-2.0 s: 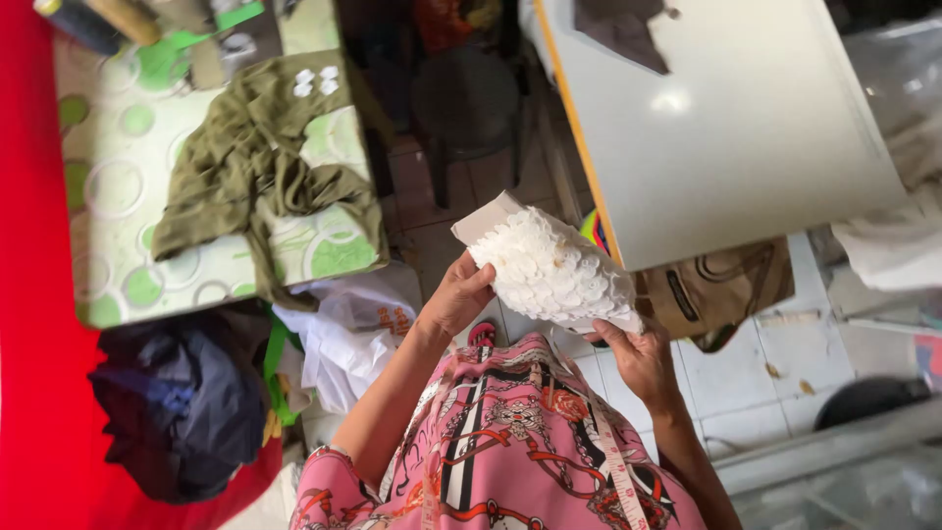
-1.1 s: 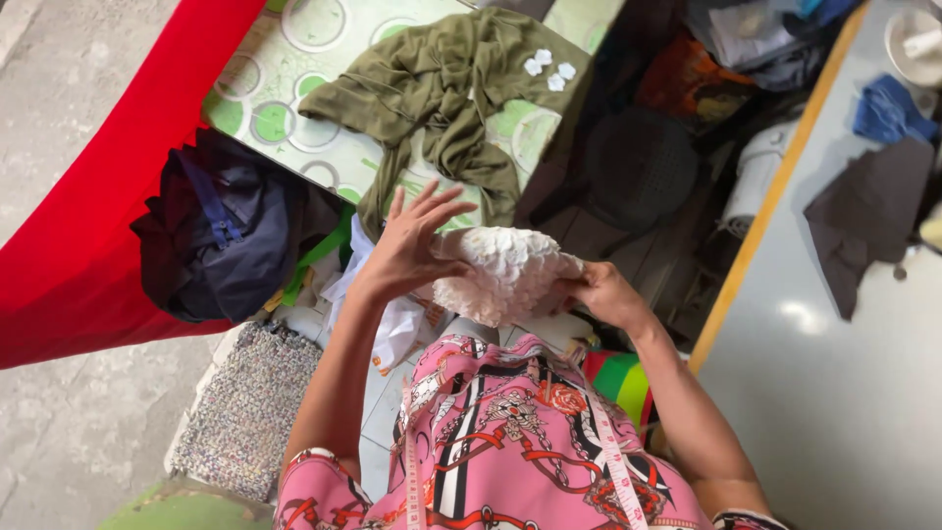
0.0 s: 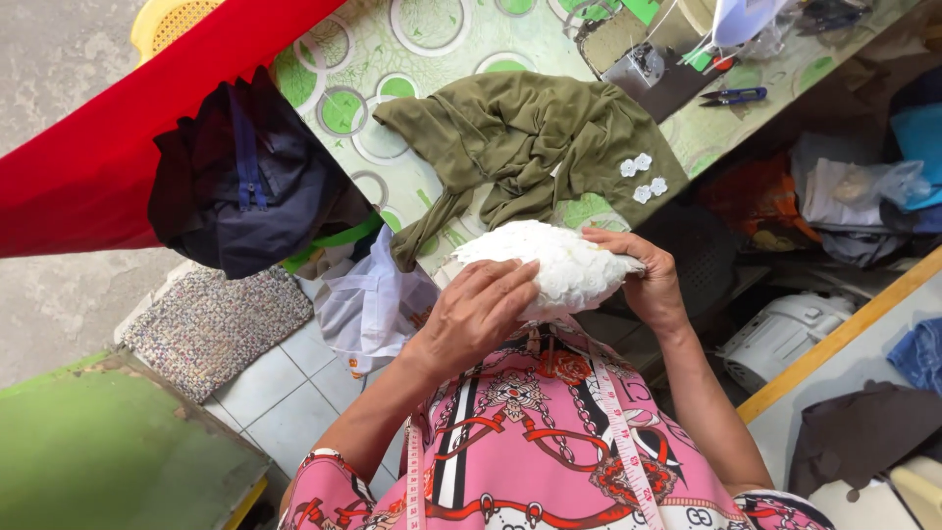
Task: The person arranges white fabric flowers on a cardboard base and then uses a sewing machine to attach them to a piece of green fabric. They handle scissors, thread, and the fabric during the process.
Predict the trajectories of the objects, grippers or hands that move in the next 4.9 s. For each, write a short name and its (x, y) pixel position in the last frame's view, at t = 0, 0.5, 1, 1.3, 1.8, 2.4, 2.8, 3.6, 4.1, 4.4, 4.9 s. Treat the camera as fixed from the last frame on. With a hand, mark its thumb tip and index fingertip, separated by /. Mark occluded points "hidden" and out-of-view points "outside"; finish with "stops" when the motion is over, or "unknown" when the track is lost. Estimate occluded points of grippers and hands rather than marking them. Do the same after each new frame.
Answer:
white flower lace wound on cardboard: (545, 268) (543, 266) (538, 260) (528, 262) (525, 271) (542, 271) (557, 266) (512, 209) (515, 213) (515, 213) (509, 223)
left hand: (533, 298)/(548, 279) (530, 290)/(533, 260) (530, 272)/(524, 231) (526, 270)/(520, 231) (530, 282)/(531, 246) (537, 287)/(543, 257) (544, 286)/(544, 256) (542, 233)/(551, 223) (551, 275)/(564, 262) (543, 282)/(560, 267) (550, 310)/(549, 282)
right hand: (587, 261)/(591, 253) (582, 248)/(583, 240) (595, 237)/(594, 220) (539, 249)/(539, 246) (540, 259)/(546, 251) (558, 268)/(563, 260) (666, 145)/(676, 138) (685, 151)/(693, 132) (551, 266)/(553, 251) (567, 281)/(570, 269) (571, 294)/(570, 279)

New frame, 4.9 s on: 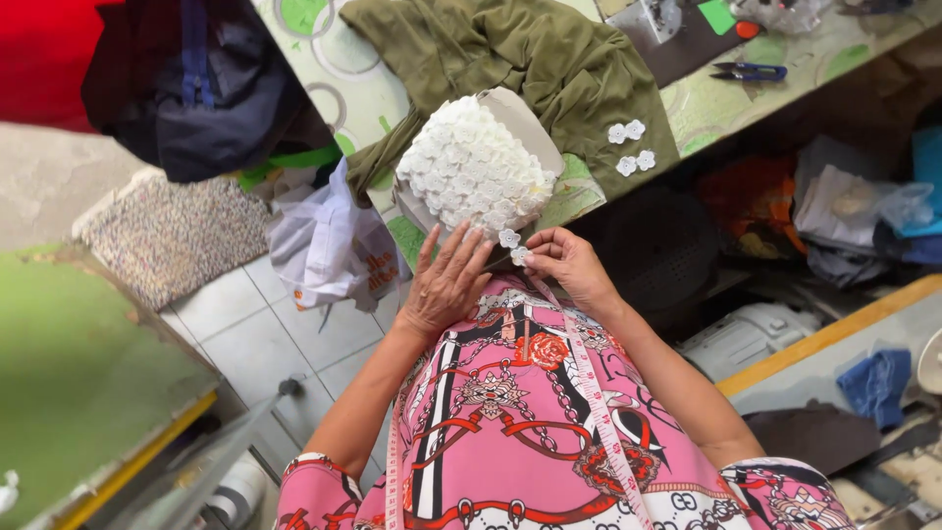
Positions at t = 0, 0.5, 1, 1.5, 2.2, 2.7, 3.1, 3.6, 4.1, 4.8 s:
blue-handled thread snips: (751, 72) (751, 72) (736, 72) (616, 174) (537, 234) (533, 237) (535, 233) (600, 211) (764, 51) (602, 161)
off-white lace flower: (521, 256) (522, 253) (522, 252) (529, 248) (528, 249) (528, 249) (527, 255) (581, 247) (719, 82) (724, 81)
left hand: (492, 272)/(494, 241) (512, 248)/(497, 251) (516, 247)/(498, 243) (523, 243)/(513, 244) (524, 247)/(505, 248) (525, 248)/(507, 246) (528, 252)/(516, 247) (571, 247)/(570, 240) (494, 241)/(475, 233) (494, 217)/(482, 218)
right hand: (526, 261)/(528, 244) (527, 259)/(527, 242) (735, 81)/(737, 59) (609, 182)/(604, 166) (535, 237)/(529, 227) (529, 238)/(531, 232) (539, 235)/(535, 225) (581, 242)/(583, 217) (727, 72)/(744, 58) (583, 166)/(585, 146)

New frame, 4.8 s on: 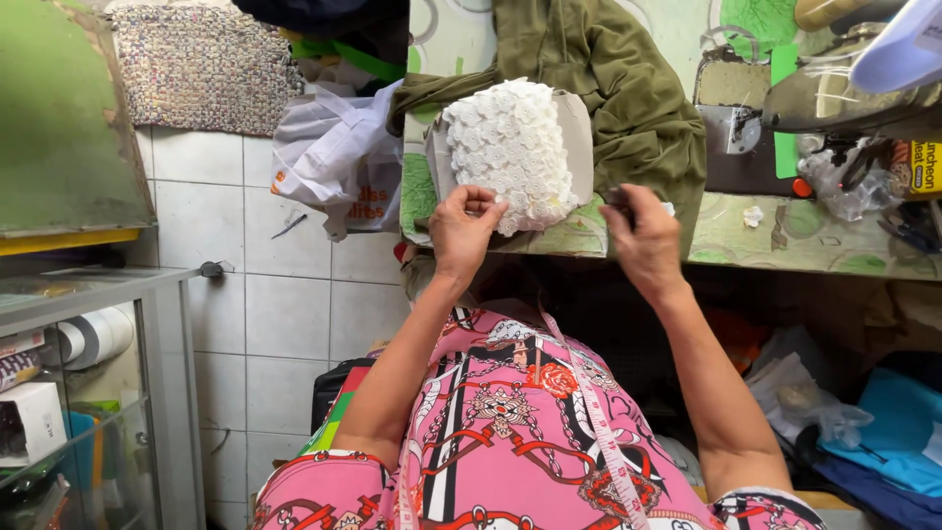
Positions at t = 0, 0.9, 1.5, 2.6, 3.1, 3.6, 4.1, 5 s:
blue-handled thread snips: (624, 211) (516, 196) (569, 203) (695, 241) (688, 235) (707, 239) (683, 245) (669, 275)
white lace flower: hidden hidden (534, 226) (663, 247) (656, 246) (665, 246) (659, 246) (675, 248)
white lace flower: hidden hidden (523, 233) (661, 267) (656, 263) (656, 263) (659, 263) (664, 263)
left hand: (503, 205)/(491, 200) (503, 200)/(498, 200) (523, 226)/(523, 221) (647, 271)/(654, 262) (637, 271)/(645, 255) (624, 278)/(648, 251) (624, 278)/(646, 250) (607, 270)/(641, 243)
right hand: (606, 207)/(618, 190) (517, 191)/(525, 192) (542, 213)/(550, 191) (664, 243)/(680, 231) (660, 240)/(675, 226) (675, 240)/(695, 225) (656, 248)/(678, 237) (671, 278)/(671, 251)

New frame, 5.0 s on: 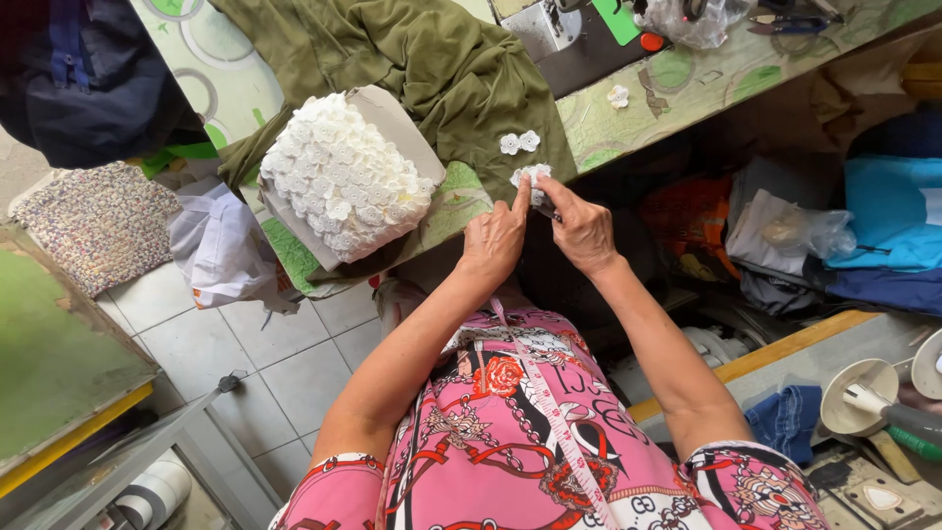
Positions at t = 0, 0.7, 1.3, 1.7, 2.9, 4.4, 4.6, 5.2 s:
blue-handled thread snips: (548, 203) (578, 193) (555, 191) (566, 193) (550, 230) (533, 280) (535, 281) (548, 248)
white lace flower: (536, 175) (531, 175) (534, 176) (543, 181) (512, 233) (514, 249) (514, 250) (520, 261)
white lace flower: (536, 196) (536, 196) (531, 194) (536, 193) (504, 260) (501, 275) (501, 278) (509, 283)
left hand: (509, 221)/(524, 179) (494, 244)/(495, 218) (493, 258)/(493, 242) (506, 244)/(507, 234) (507, 250)/(504, 225) (509, 280)/(519, 252) (509, 282)/(520, 255) (513, 288)/(525, 265)
right hand: (555, 203)/(534, 180) (569, 186)/(559, 166) (528, 194)/(543, 188) (540, 195)/(552, 190) (519, 234)/(528, 227) (516, 265)/(518, 291) (515, 266)/(520, 292) (530, 259)/(525, 246)

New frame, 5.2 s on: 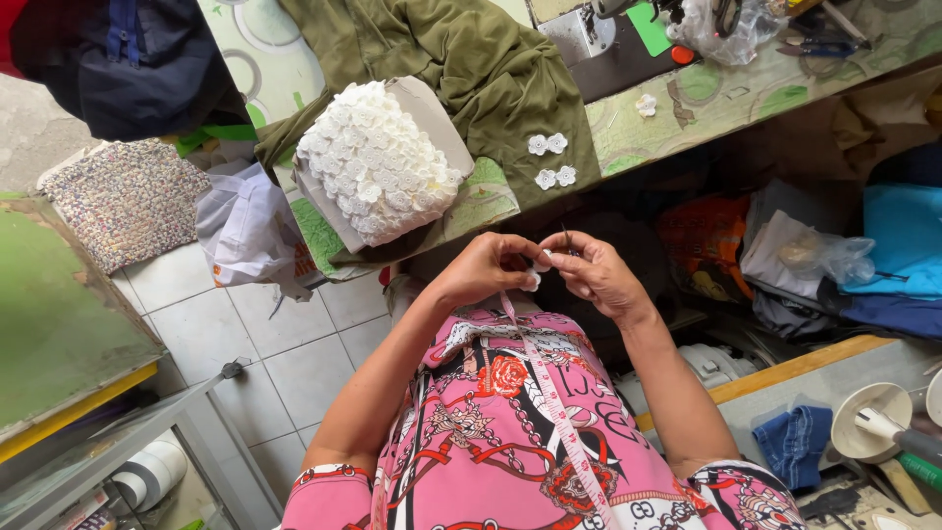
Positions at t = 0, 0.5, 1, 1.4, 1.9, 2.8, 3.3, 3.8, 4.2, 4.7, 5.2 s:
blue-handled thread snips: (571, 250) (582, 236) (574, 149) (566, 148) (565, 149) (586, 197) (582, 179) (588, 180) (573, 192) (574, 187) (604, 207)
white lace flower: (543, 261) (550, 241) (557, 167) stops
white lace flower: (533, 280) (540, 260) (548, 242) (544, 240) (548, 227) (555, 203) (559, 184) stops
left hand: (536, 286)/(548, 265) (546, 267)/(556, 244) (551, 240)/(553, 232) (546, 236)/(547, 184) (535, 232)/(550, 178) (545, 205)/(542, 174) (544, 221)/(545, 192) (535, 222)/(551, 184) (534, 225)/(550, 186) (526, 210)/(548, 179) (524, 214)/(547, 179)
right hand: (553, 259)/(548, 248) (558, 237)/(557, 231) (560, 165)/(561, 156) (555, 163)/(556, 153) (552, 163)/(555, 151) (558, 198)/(561, 188) (560, 183)/(565, 176) (567, 184)/(573, 175) (557, 191)/(557, 170) (557, 189)/(560, 168) (582, 199)/(589, 190)

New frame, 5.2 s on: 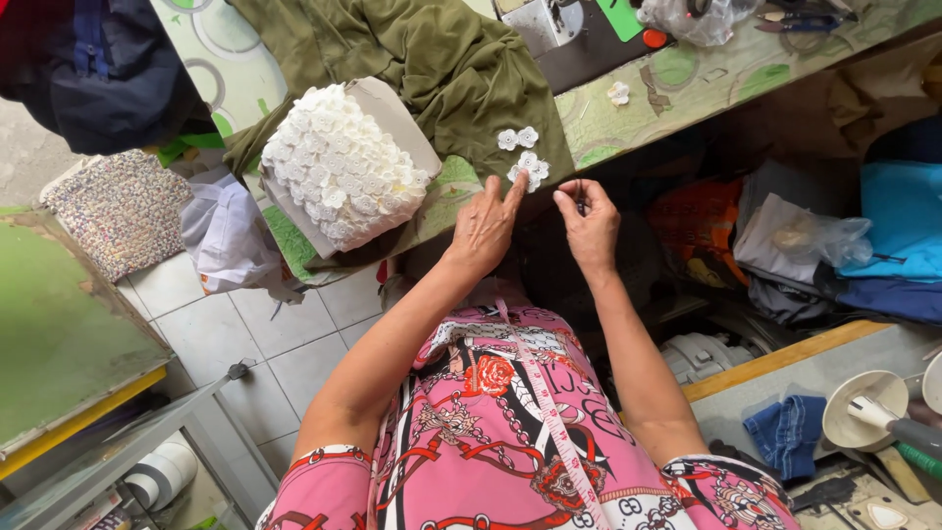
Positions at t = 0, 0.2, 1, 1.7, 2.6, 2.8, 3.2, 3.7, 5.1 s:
blue-handled thread snips: (581, 200) (553, 189) (561, 197) (589, 202) (594, 213) (594, 214) (592, 213) (587, 214) (626, 45)
white lace flower: (531, 181) (533, 179) (537, 184) (561, 198) (566, 209) (566, 212) (565, 211) (560, 212) (582, 60)
left hand: (501, 210)/(522, 174) (504, 209)/(518, 172) (529, 163)/(524, 152) (528, 163)/(522, 152) (530, 162)/(523, 173) (526, 176)/(524, 183) (525, 180)/(533, 178) (539, 206)/(529, 165) (364, 354)/(366, 352)
right hand: (559, 193)/(566, 184) (530, 183)/(548, 176) (537, 187)/(547, 185) (564, 196)/(572, 187) (570, 208)/(576, 200) (571, 211)/(577, 203) (569, 210)/(575, 203) (564, 211)/(570, 204) (609, 55)/(618, 38)

